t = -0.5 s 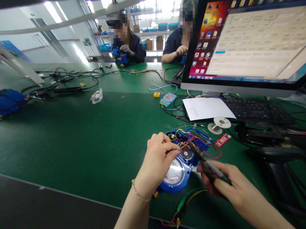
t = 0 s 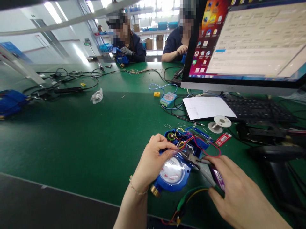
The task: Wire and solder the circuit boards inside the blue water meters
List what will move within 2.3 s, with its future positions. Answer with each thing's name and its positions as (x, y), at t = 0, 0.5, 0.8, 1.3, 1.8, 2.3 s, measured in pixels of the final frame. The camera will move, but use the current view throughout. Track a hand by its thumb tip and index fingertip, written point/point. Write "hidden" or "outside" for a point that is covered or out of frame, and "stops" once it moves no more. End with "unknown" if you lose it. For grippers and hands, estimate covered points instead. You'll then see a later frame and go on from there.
grey-handled cutting pliers: (200, 165) (195, 165) (195, 165) (196, 165) (198, 163) (210, 179)
blue water meter with wires: (179, 162) (178, 162) (177, 163) (178, 163) (185, 162) (192, 182)
left hand: (176, 150)/(179, 151) (175, 152)/(178, 152) (175, 153)/(178, 153) (176, 152)/(178, 155) (177, 151)/(179, 156) (195, 155)/(201, 165)
right hand: (213, 179)/(204, 160) (206, 178)/(198, 165) (207, 179)/(198, 162) (207, 179)/(199, 165) (204, 179)/(197, 162) (218, 204)/(210, 193)

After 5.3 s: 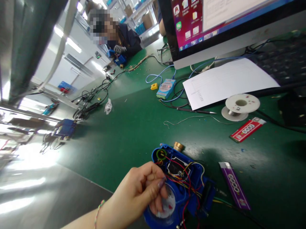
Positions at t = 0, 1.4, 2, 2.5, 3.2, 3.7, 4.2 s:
grey-handled cutting pliers: hidden hidden (227, 202) (195, 167) (192, 166) (196, 167) (199, 167)
blue water meter with wires: (177, 188) (175, 193) (178, 195) (176, 193) (173, 193) (175, 194) (176, 196)
left hand: (171, 181)/(164, 188) (172, 183)/(174, 185) (171, 169)/(174, 172) (165, 165)/(170, 165) (164, 166)/(169, 170) (167, 166)/(172, 173) (171, 171)/(174, 172)

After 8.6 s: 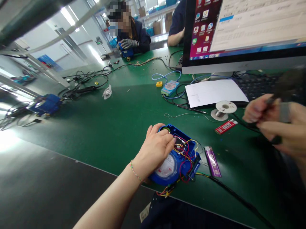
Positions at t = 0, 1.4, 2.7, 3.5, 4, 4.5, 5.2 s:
grey-handled cutting pliers: hidden (197, 143) (196, 143) (197, 143) (198, 145) (214, 153) (247, 169)
blue water meter with wires: (175, 159) (178, 160) stops
left hand: (174, 140)/(170, 148) (177, 142)/(175, 147) (178, 143)/(176, 148) (178, 143)/(176, 149) (178, 144)/(178, 149) (182, 142)/(179, 151) (172, 138)/(175, 144)

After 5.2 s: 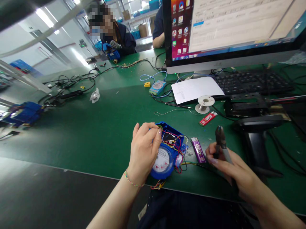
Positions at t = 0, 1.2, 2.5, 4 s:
grey-handled cutting pliers: (223, 150) (214, 161) (210, 163) (205, 162)
blue water meter with wires: (165, 152) (160, 152) (162, 148) (160, 146)
left hand: (159, 131)/(162, 137) (190, 142)/(194, 144) (187, 146)/(191, 149) (188, 149)/(192, 149)
right hand: (210, 155)/(208, 156) (211, 168)/(204, 155) (216, 182)/(202, 172) (209, 172)/(199, 153)

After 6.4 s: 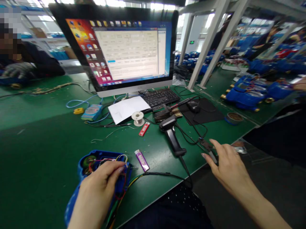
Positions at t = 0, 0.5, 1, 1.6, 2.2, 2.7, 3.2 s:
grey-handled cutting pliers: (209, 151) (139, 165) (134, 166) (129, 178) (140, 187) (155, 166) (129, 128)
blue water meter with wires: hidden (85, 181) (82, 179) (89, 188) (96, 190) (95, 188) (90, 191)
right hand: (205, 153)/(210, 143) (142, 171)/(131, 158) (139, 171)/(126, 165) (125, 195)/(120, 191) (138, 210)/(132, 192) (152, 183)/(148, 176) (129, 132)/(130, 127)

